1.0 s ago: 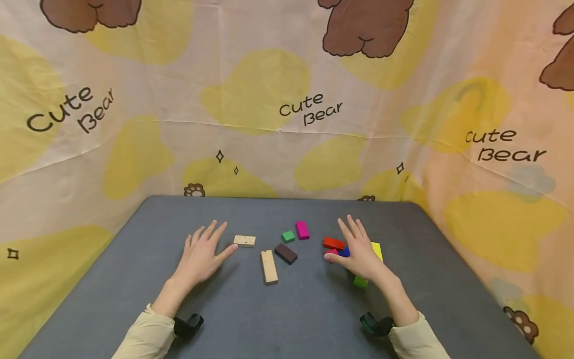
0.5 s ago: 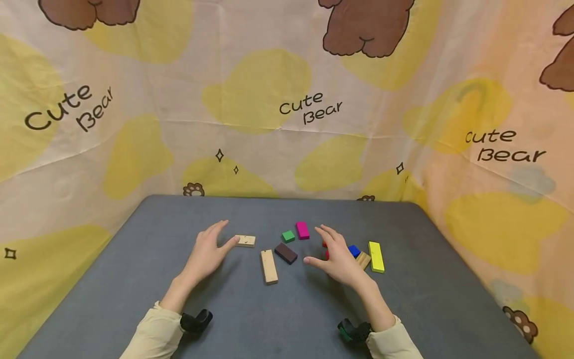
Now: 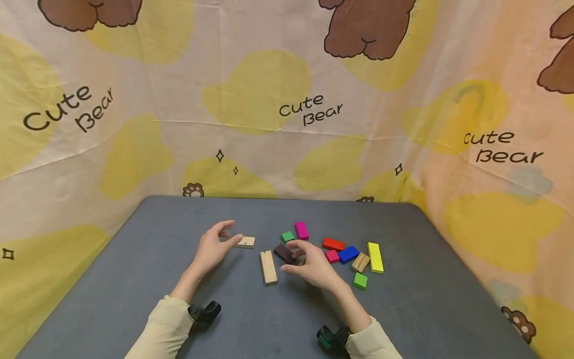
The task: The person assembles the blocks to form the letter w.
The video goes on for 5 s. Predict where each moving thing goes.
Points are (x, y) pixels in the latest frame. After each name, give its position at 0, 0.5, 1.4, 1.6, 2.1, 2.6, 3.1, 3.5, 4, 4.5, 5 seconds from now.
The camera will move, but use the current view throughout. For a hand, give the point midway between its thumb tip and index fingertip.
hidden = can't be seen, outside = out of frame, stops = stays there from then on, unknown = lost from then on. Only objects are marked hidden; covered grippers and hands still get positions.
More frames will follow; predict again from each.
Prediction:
long pale wooden block: (268, 267) (268, 267) (268, 267) (267, 268) (267, 268) (261, 270) (252, 270) (249, 266) stops
right hand: (281, 256) (271, 262) (269, 270) (269, 270) (267, 271) (261, 275) (254, 276) stops

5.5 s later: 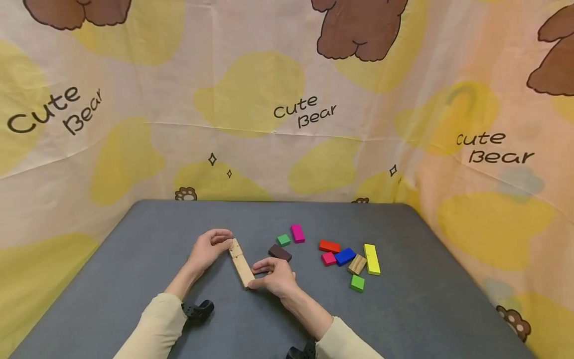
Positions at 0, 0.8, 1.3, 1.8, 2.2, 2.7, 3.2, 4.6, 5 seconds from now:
lime green square block: (358, 283) (358, 283) (358, 283) (358, 283) (358, 283) (357, 283) (357, 284) (350, 279) (331, 277)
left hand: (227, 238) (236, 258) stops
right hand: (247, 279) (250, 279) (298, 268) (349, 269) (352, 279) (354, 282) (353, 286) (347, 279) (327, 278)

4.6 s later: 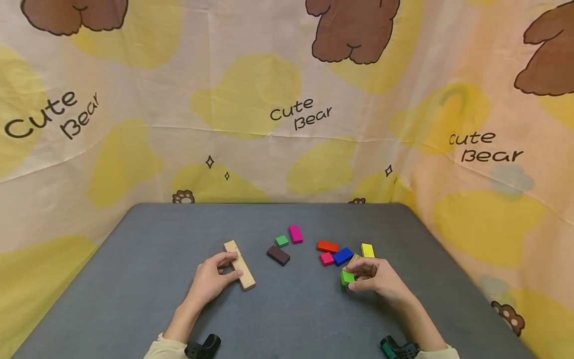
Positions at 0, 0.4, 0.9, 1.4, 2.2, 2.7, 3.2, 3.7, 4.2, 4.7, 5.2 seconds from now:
lime green square block: (347, 278) (329, 276) (291, 286) (264, 290) (260, 290) stops
right hand: (345, 278) (325, 277) (287, 286) (261, 291) (256, 291) (256, 292) (256, 291) (256, 288) (280, 252) (276, 254) (273, 256)

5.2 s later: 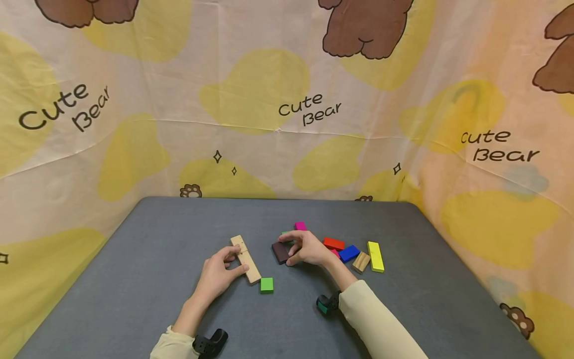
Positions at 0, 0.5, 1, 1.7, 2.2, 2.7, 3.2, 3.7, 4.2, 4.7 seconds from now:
dark brown block: (281, 252) (280, 253) (281, 254) (282, 259) (279, 265) stops
right hand: (280, 252) (279, 252) (280, 252) (280, 257) (277, 264) stops

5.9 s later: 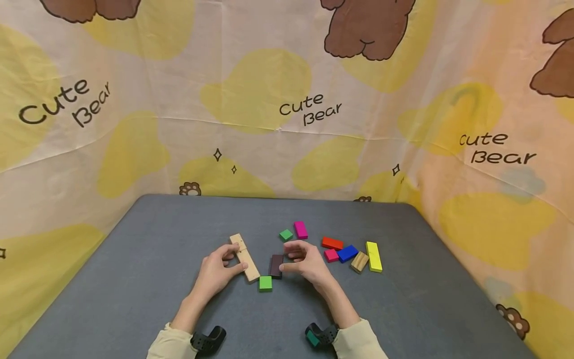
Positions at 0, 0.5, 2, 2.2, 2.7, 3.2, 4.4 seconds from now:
magenta rectangular block: (300, 230) (300, 230) (301, 230) (301, 230) (301, 231) (303, 227) (276, 240)
right hand: (279, 256) (301, 227) (300, 230) (300, 230) (299, 230) (301, 226) (274, 240)

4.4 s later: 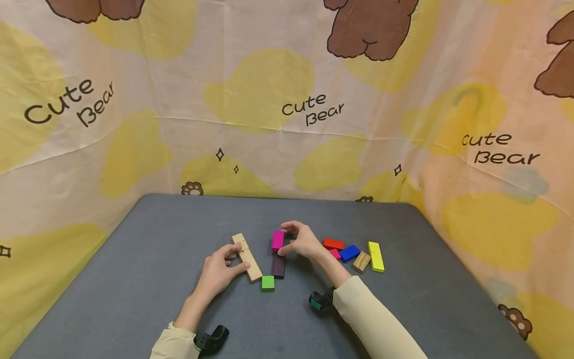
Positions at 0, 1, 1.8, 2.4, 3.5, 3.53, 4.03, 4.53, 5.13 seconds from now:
right hand: (276, 240) (279, 240) (279, 241) (280, 241) (280, 241) (280, 241) (282, 239) (301, 220) (297, 225)

